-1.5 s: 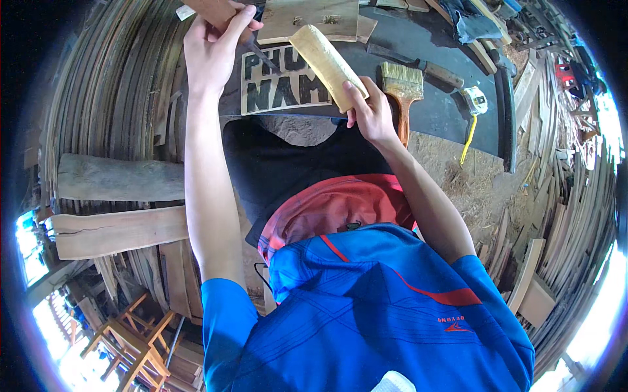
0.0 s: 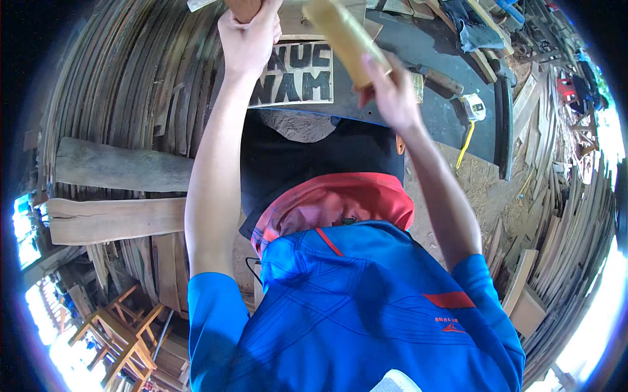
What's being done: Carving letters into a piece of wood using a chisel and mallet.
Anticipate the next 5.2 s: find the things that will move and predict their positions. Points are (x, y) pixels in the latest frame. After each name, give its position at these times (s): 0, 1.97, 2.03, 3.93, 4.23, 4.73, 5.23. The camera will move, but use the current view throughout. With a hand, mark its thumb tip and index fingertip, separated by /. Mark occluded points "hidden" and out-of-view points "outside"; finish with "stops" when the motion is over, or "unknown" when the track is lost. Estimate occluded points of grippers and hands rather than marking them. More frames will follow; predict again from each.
wooden-handled chisel: (249, 16) (258, 8) (252, 16) (276, 1) (262, 1) (262, 7) (260, 6)
pale yellow wooden block mallet: (346, 39) hidden outside (522, 12) (476, 7) (466, 1) outside
left hand: outside/(262, 5) outside/(281, 12) outside/(281, 15) outside/(297, 12) outside outside/(282, 9) outside/(279, 8)

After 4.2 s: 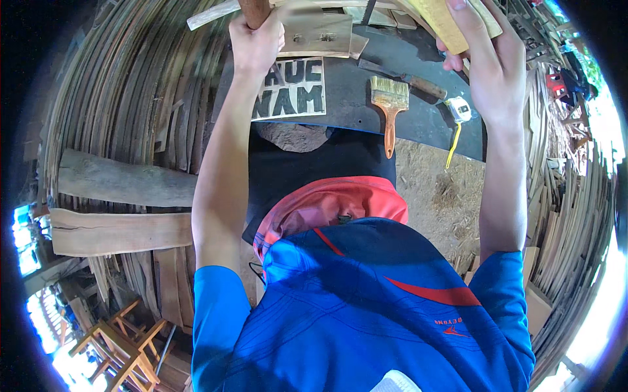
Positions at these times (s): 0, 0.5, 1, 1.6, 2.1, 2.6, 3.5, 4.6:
wooden-handled chisel: (258, 22) (258, 28) (257, 26) (263, 31) (265, 30) (249, 45) (243, 44) (272, 41)
pale yellow wooden block mallet: (440, 14) (429, 10) outside outside outside outside outside outside
left hand: (282, 7)/(273, 18) (287, 14)/(276, 29) (284, 13)/(273, 28) (290, 18)/(279, 25) (290, 23)/(279, 34) (274, 35)/(267, 43) (267, 30)/(261, 32) (299, 41)/(290, 48)
right hand: outside outside outside outside outside outside outside outside/(353, 6)

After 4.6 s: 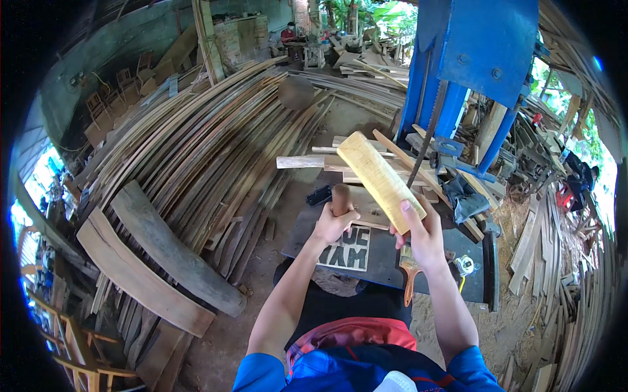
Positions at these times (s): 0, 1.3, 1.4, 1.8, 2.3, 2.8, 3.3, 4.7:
pale yellow wooden block mallet: (381, 180) (381, 184) (390, 170) (388, 169) (394, 160) (421, 164) (438, 161) (373, 181)
right hand: (404, 201)/(396, 202) (402, 210)/(414, 195) (409, 203)/(421, 188) (407, 206)/(423, 185) (409, 191)/(423, 166) (428, 166)/(439, 157) (415, 180)/(427, 154) (392, 211)/(412, 189)

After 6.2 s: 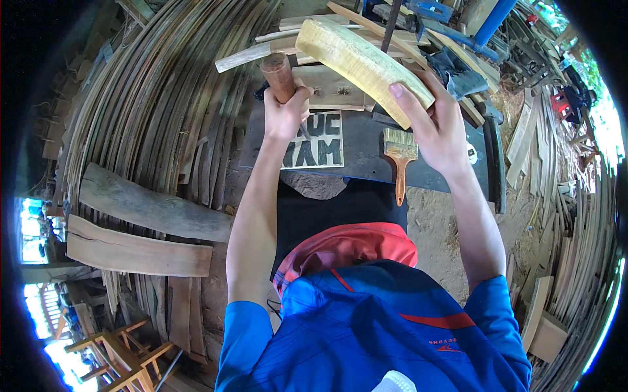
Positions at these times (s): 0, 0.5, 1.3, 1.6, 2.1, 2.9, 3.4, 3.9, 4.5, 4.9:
wooden-handled chisel: (286, 97) (288, 94) (282, 97) (283, 93) (292, 103) (302, 95) (300, 95) (281, 106) (291, 101) (234, 122)
pale yellow wooden block mallet: (365, 65) (442, 26) (298, 39) (283, 35) (362, 114) (340, 142) (341, 144) stops
left hand: (307, 88)/(301, 98) (312, 89)/(302, 99) (307, 91)/(298, 99) (310, 89)/(302, 96) (312, 98)/(305, 107) (327, 93)/(318, 98) (325, 92)/(316, 98) (306, 96)/(298, 103) (314, 91)/(304, 100) (237, 95)/(233, 110)
right hand: (395, 89)/(404, 89) outside (323, 58)/(355, 26) (330, 73)/(355, 36) (384, 135)/(377, 141) (365, 147)/(350, 162) (361, 155)/(349, 169) (360, 162)/(350, 169) (369, 159)/(355, 168) (365, 159)/(351, 169)

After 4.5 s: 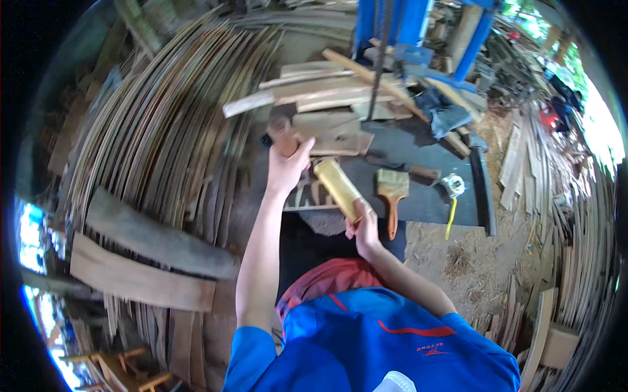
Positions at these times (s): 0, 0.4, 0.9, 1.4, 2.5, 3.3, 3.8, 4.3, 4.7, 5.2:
wooden-handled chisel: (289, 151) (241, 170) (257, 148) (269, 156) (247, 158) (261, 146) (290, 134) (277, 150) (259, 156) (253, 161)
left hand: (309, 142)/(301, 150) (243, 145)/(239, 158) (266, 128)/(263, 139) (283, 143)/(270, 135) (251, 137)/(249, 155) (273, 129)/(266, 147) (306, 120)/(302, 138) (291, 131)/(288, 150) (269, 136)/(267, 151) (264, 142)/(261, 156)

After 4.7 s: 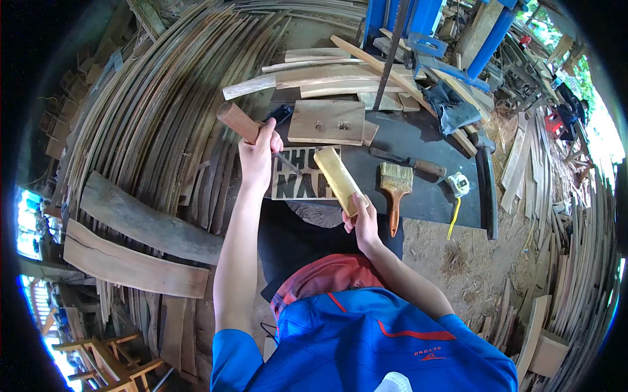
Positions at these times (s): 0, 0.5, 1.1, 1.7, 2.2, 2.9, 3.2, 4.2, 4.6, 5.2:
wooden-handled chisel: (259, 140) (252, 146) (252, 141) (256, 134) (267, 130) (267, 134) (290, 128) (267, 146) (255, 151) (241, 158)
pale yellow wooden block mallet: (341, 180) (339, 181) (338, 182) (338, 182) (338, 183) (340, 181) (343, 178) (353, 161) (80, 301) (73, 354)
left hand: (271, 119)/(268, 135) (265, 126)/(262, 141) (262, 122)/(254, 139) (266, 117)/(258, 134) (281, 114)/(272, 133) (284, 123)/(279, 132) (310, 119)/(303, 132) (281, 133)/(273, 141) (266, 139)/(262, 141) (293, 125)/(288, 126)
right hand: (357, 193)/(349, 202) (355, 194)/(348, 203) (357, 195)/(348, 204) (356, 194)/(348, 204) (356, 194)/(348, 204) (358, 194)/(350, 202) (361, 191)/(352, 199) (365, 189)/(362, 182) (168, 222)/(72, 216) (148, 389)/(87, 379)

